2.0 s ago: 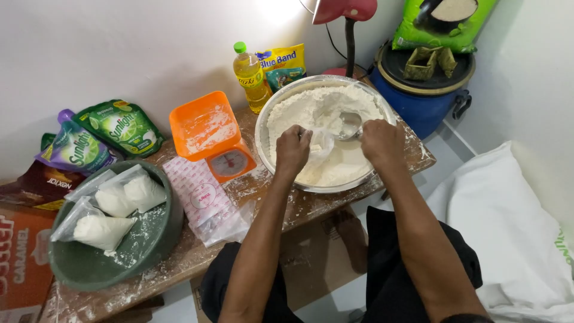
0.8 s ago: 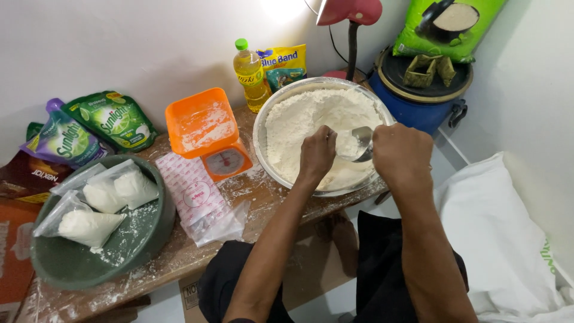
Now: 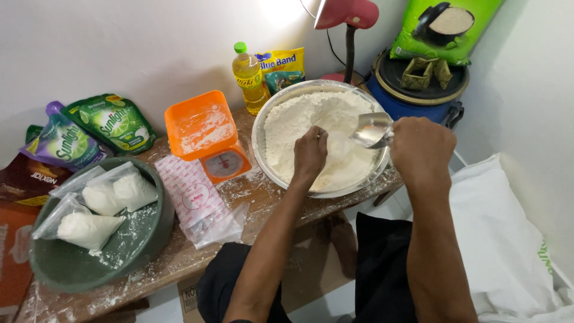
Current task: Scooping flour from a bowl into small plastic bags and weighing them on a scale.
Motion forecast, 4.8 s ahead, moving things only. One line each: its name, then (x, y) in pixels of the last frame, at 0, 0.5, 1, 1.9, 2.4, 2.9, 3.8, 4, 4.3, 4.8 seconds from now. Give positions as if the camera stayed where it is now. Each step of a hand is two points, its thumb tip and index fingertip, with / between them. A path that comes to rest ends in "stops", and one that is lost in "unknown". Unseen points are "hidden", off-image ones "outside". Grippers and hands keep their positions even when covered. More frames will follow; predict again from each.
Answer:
metal flour scoop: (375, 131) (353, 146) (326, 156) stops
small clear plastic bag of flour: (337, 148) (332, 147) (333, 146) (317, 139) (274, 141) (193, 123) (162, 128) stops
left hand: (324, 135)/(323, 136) (321, 132)/(322, 132) (323, 131)/(326, 132) (303, 127)/(302, 127) (254, 126)/(255, 125) (160, 115)/(165, 114) (118, 119)/(120, 118) (106, 131)/(111, 129) (116, 165)/(129, 170) (139, 191)/(147, 192)
right hand: (409, 130)/(404, 154) (376, 146)/(374, 149) (353, 143)/(353, 138) (331, 129)/(339, 143) (283, 124)/(295, 145) (197, 107)/(220, 119) (161, 112)/(183, 128) (177, 118)/(195, 134) (204, 143)/(216, 157) (222, 162)/(230, 174)

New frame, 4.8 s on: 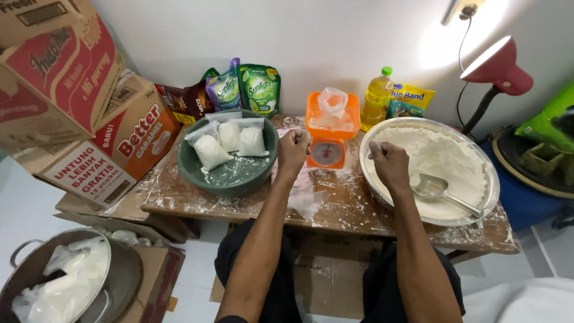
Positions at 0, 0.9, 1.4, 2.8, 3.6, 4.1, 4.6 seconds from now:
metal flour scoop: (435, 189) (435, 189) (435, 189) (435, 189) (462, 195) (456, 188) (480, 181)
small clear plastic bag of flour: (332, 108) (332, 108) (334, 106) (416, 126) (466, 177) (457, 171) (458, 171)
left hand: (307, 136)/(309, 140) (313, 104)/(313, 105) (329, 93)/(319, 92) (414, 110)/(405, 114) (466, 158)/(461, 161) (456, 154)/(453, 157) (455, 154)/(451, 157)
right hand: (372, 144)/(370, 157) (360, 116)/(359, 126) (345, 94)/(347, 104) (433, 118)/(431, 124) (489, 189)/(488, 193) (481, 194)/(474, 202) (499, 194)/(496, 199)

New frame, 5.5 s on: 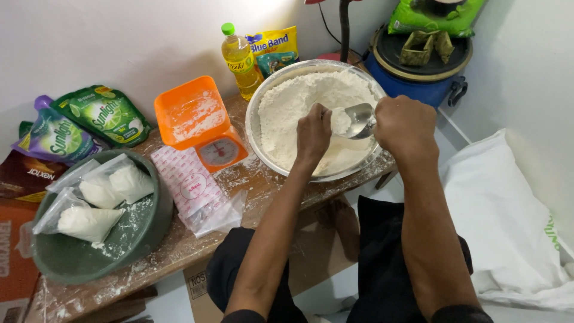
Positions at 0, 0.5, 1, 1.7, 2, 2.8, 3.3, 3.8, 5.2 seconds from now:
metal flour scoop: (360, 121) (346, 124) (370, 114) (347, 138) (331, 134) stops
small clear plastic bag of flour: (338, 123) (335, 127) (333, 130) (333, 128) (332, 130) (324, 117) (295, 108) (205, 104) (175, 113)
left hand: (328, 112)/(326, 118) (325, 116)/(322, 119) (317, 115)/(318, 114) (320, 111)/(323, 111) (323, 111)/(326, 111) (309, 108)/(310, 109) (269, 98)/(270, 99) (162, 100)/(166, 100) (122, 186)/(135, 195)
right hand: (384, 121)/(384, 124) (366, 113)/(369, 134) (401, 111)/(396, 125) (374, 131)/(371, 136) (352, 115)/(356, 122) (331, 103)/(338, 115) (305, 90)/(313, 105) (201, 87)/(213, 99) (212, 153)/(228, 161)

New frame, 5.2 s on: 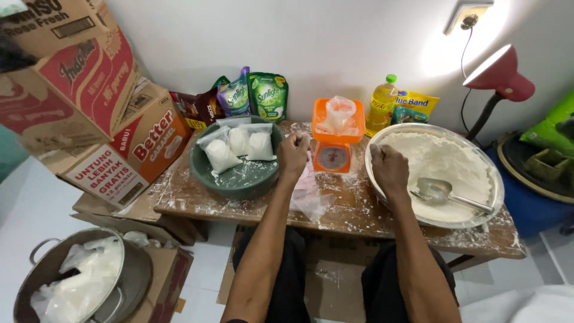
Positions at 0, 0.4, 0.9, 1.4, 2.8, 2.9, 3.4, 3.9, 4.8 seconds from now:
small clear plastic bag of flour: (339, 116) (339, 116) (339, 116) (339, 116) (355, 97) (361, 98) (410, 131) (453, 167) (447, 169)
left hand: (309, 138)/(311, 148) (308, 148)/(310, 155) (308, 139)/(309, 148) (318, 104)/(317, 108) (347, 80)/(345, 88) (353, 81)/(352, 89) (406, 113)/(402, 107) (462, 148)/(454, 151) (452, 152)/(447, 157)
right hand: (373, 147)/(376, 160) (372, 156)/(372, 163) (369, 146)/(367, 156) (361, 110)/(363, 121) (371, 84)/(373, 97) (377, 83)/(380, 98) (434, 110)/(434, 120) (481, 153)/(479, 162) (487, 188)/(481, 197)

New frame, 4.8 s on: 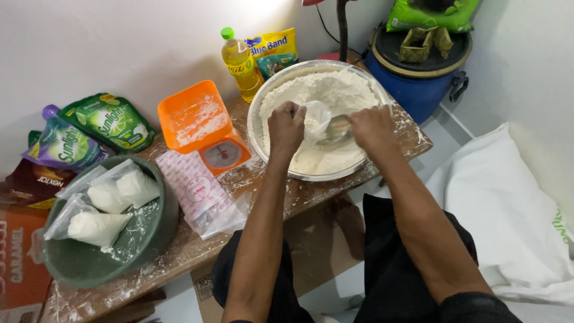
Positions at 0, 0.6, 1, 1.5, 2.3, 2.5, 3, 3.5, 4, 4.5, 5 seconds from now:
metal flour scoop: (338, 129) (337, 145) (334, 141) (381, 117) (356, 125) (352, 127) (353, 123) (369, 123) (350, 127) (345, 134) (330, 138)
small clear plastic bag of flour: (315, 122) (313, 122) (313, 122) (328, 124) (342, 134) (341, 134) (338, 130) (332, 129) (328, 127) stops
left hand: (303, 109)/(302, 116) (302, 110)/(301, 116) (300, 110)/(300, 115) (314, 113)/(314, 122) (328, 122)/(326, 128) (326, 121)/(328, 126) (326, 122)/(327, 124) (315, 116)/(318, 118) (315, 114)/(317, 115) stops
right hand: (356, 122)/(357, 132) (358, 144)/(358, 138) (353, 144)/(358, 138) (407, 131)/(412, 124) (381, 115)/(383, 133) (377, 111)/(379, 134) (381, 112)/(378, 134) (394, 122)/(393, 129) (374, 125)/(369, 128) (366, 132)/(364, 132) (333, 117)/(337, 128)

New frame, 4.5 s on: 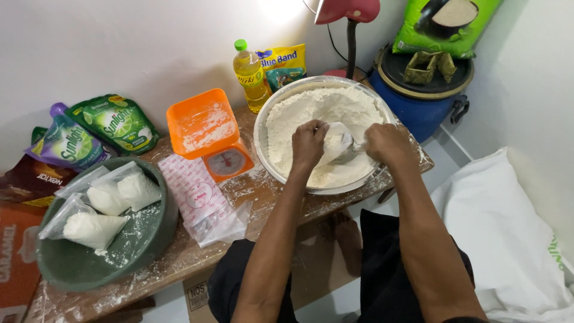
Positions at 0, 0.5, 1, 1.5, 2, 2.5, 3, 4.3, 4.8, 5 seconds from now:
metal flour scoop: (351, 149) (334, 152) stops
small clear plastic bag of flour: (335, 142) (334, 144) (324, 136) (288, 131) (204, 119) (175, 123) (179, 128) stops
left hand: (326, 127)/(328, 129) (323, 126)/(326, 128) (308, 129)/(308, 131) (263, 120)/(268, 124) (168, 109)/(177, 111) (146, 115)/(151, 121) (112, 126)/(133, 140) (144, 201)/(154, 199) (149, 195)/(155, 195) (140, 180)/(147, 179)
right hand: (373, 149)/(371, 148) (342, 132)/(346, 143) (336, 119)/(336, 134) (299, 115)/(301, 134) (205, 99)/(215, 124) (172, 109)/(183, 122) (175, 109)/(190, 133) (219, 165)/(226, 180) (213, 168)/(221, 182) (206, 167)/(215, 180)

